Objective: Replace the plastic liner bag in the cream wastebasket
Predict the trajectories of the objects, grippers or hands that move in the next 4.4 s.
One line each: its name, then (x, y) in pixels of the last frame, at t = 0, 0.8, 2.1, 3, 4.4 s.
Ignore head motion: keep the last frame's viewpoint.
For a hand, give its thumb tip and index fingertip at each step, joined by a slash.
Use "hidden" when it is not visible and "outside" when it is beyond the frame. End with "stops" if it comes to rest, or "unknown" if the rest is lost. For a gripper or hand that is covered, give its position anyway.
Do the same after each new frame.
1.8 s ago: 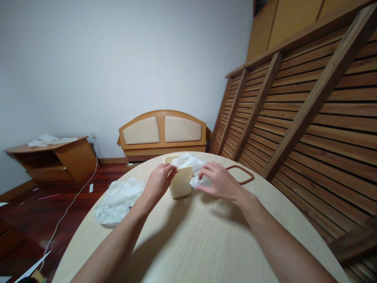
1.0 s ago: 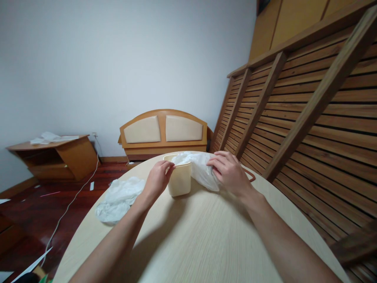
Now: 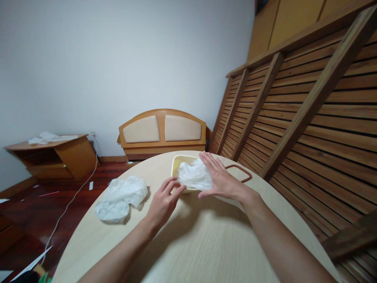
cream wastebasket: (184, 173) (177, 172) (179, 167) stops
large white plastic bag: (197, 175) (205, 191) (229, 183) (200, 200) (207, 206)
left hand: (180, 191)/(187, 187) (172, 190)/(175, 189) (172, 168)/(174, 170) unknown
right hand: (200, 197)/(199, 155) (197, 184)/(197, 184) (222, 153)/(220, 155) (191, 180)/(188, 182) (235, 212)/(218, 193)

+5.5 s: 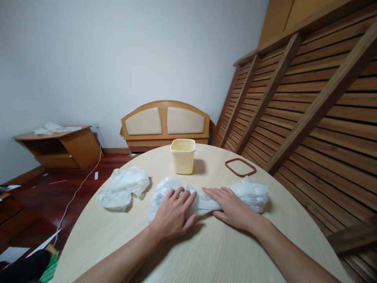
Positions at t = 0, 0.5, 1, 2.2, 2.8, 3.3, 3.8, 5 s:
large white plastic bag: (207, 200) (201, 202) (198, 226) (199, 210) (195, 211) (197, 212) (201, 211) (192, 207)
left hand: (197, 215)/(198, 194) (174, 188)/(172, 177) (178, 194)/(177, 193) (181, 219)/(182, 187) (186, 220)/(181, 187) (196, 231)/(197, 216) (191, 228)/(189, 217) (183, 214)/(180, 209)
right hand: (215, 210)/(200, 190) (207, 215)/(206, 205) (194, 211)/(193, 209) (198, 217)/(195, 194) (199, 233)/(199, 217) (198, 227)/(198, 224) (206, 202)/(212, 203) (228, 203)/(213, 200)

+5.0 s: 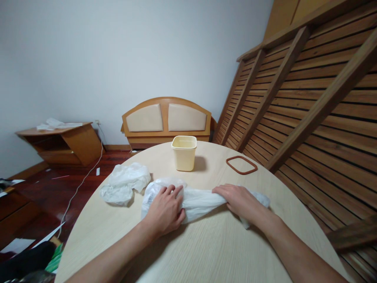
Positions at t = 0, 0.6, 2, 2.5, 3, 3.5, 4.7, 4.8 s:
large white plastic bag: (193, 203) (173, 199) (171, 196) (165, 196) (162, 194) (162, 194) (162, 191) (162, 190)
left hand: (184, 209)/(180, 205) (205, 219)/(199, 184) (202, 210)/(197, 212) (196, 207)/(194, 211) (200, 204)/(194, 208) (202, 198)/(193, 216) (187, 201)/(192, 199) (187, 203)/(192, 201)
right hand: (229, 199)/(214, 197) (236, 203)/(217, 197) (235, 201)/(222, 193) (206, 208)/(203, 205) (209, 203)/(211, 207) (202, 199)/(204, 198) (195, 207)/(192, 204) (196, 209)/(193, 205)

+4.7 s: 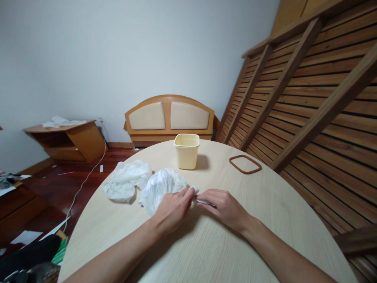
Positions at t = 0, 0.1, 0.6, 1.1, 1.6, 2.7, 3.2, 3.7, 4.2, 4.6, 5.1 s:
left hand: (189, 199)/(194, 198) (190, 202)/(195, 200) (196, 208)/(197, 207) (196, 201)/(198, 203) (196, 199)/(195, 199) (192, 200)/(191, 197) (191, 195)/(192, 192) (193, 202)/(197, 200) (194, 198)/(195, 191) (195, 198)/(196, 190) (194, 197)/(193, 196)
right hand: (198, 207)/(194, 203) (198, 209)/(196, 205) (199, 205)/(196, 202) (199, 191)/(197, 189) (200, 189)/(198, 190) (200, 194)/(200, 191) (197, 201)/(196, 200) (200, 197)/(197, 194) (201, 194)/(199, 195) (198, 197)/(196, 190) (198, 195)/(198, 196)

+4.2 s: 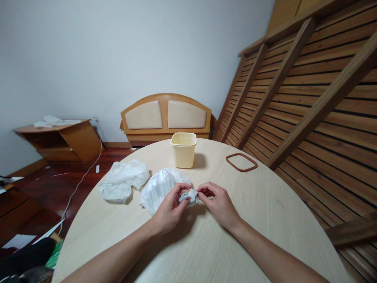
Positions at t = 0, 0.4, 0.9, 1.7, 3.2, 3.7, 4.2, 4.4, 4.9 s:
large white plastic bag: (165, 188) (165, 187) (164, 187) (166, 187) (169, 187) (169, 187) (169, 187) (171, 186) (192, 199)
left hand: (191, 196)/(192, 189) (192, 196)/(193, 188) (191, 195)/(190, 194) (188, 194)/(188, 196) (191, 203)/(193, 203) (186, 198)/(193, 196) (189, 201)/(192, 192) (186, 198)/(189, 188) (182, 194)/(182, 177)
right hand: (198, 192)/(195, 193) (194, 195)/(192, 189) (195, 193)/(195, 194) (197, 192)/(193, 192) (198, 202)/(201, 199) (196, 198)/(191, 191) (198, 197)/(197, 190) (197, 202)/(191, 192) (194, 214)/(194, 178)

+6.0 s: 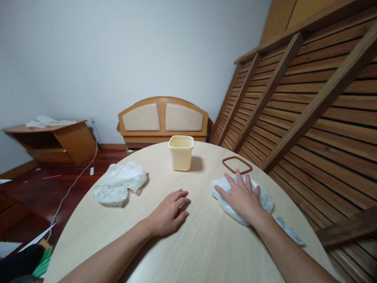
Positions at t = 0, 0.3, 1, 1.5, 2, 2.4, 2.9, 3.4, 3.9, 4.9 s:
large white plastic bag: (244, 200) (271, 200) (259, 184) (257, 185) (253, 185) stops
crumpled white plastic bag: (120, 183) (120, 183) (120, 183) (120, 183) (120, 181) (161, 188) (183, 183) (186, 185) (189, 185) (190, 179)
left hand: (187, 214)/(191, 204) (186, 214)/(192, 204) (187, 215)/(192, 205) (181, 209)/(185, 194) (142, 177)/(135, 166) (174, 192)/(169, 174) (172, 195)/(172, 179) (169, 195)/(174, 186) (171, 196)/(174, 200) (161, 180)/(162, 181)
right hand: (217, 185)/(225, 175) (242, 179)/(250, 175) (235, 171)/(242, 165) (222, 176)/(222, 169) (205, 180)/(202, 176) (193, 191)/(189, 180) (201, 181)/(196, 180) (203, 179)/(201, 177) (195, 187)/(193, 178) (191, 199)/(189, 179)

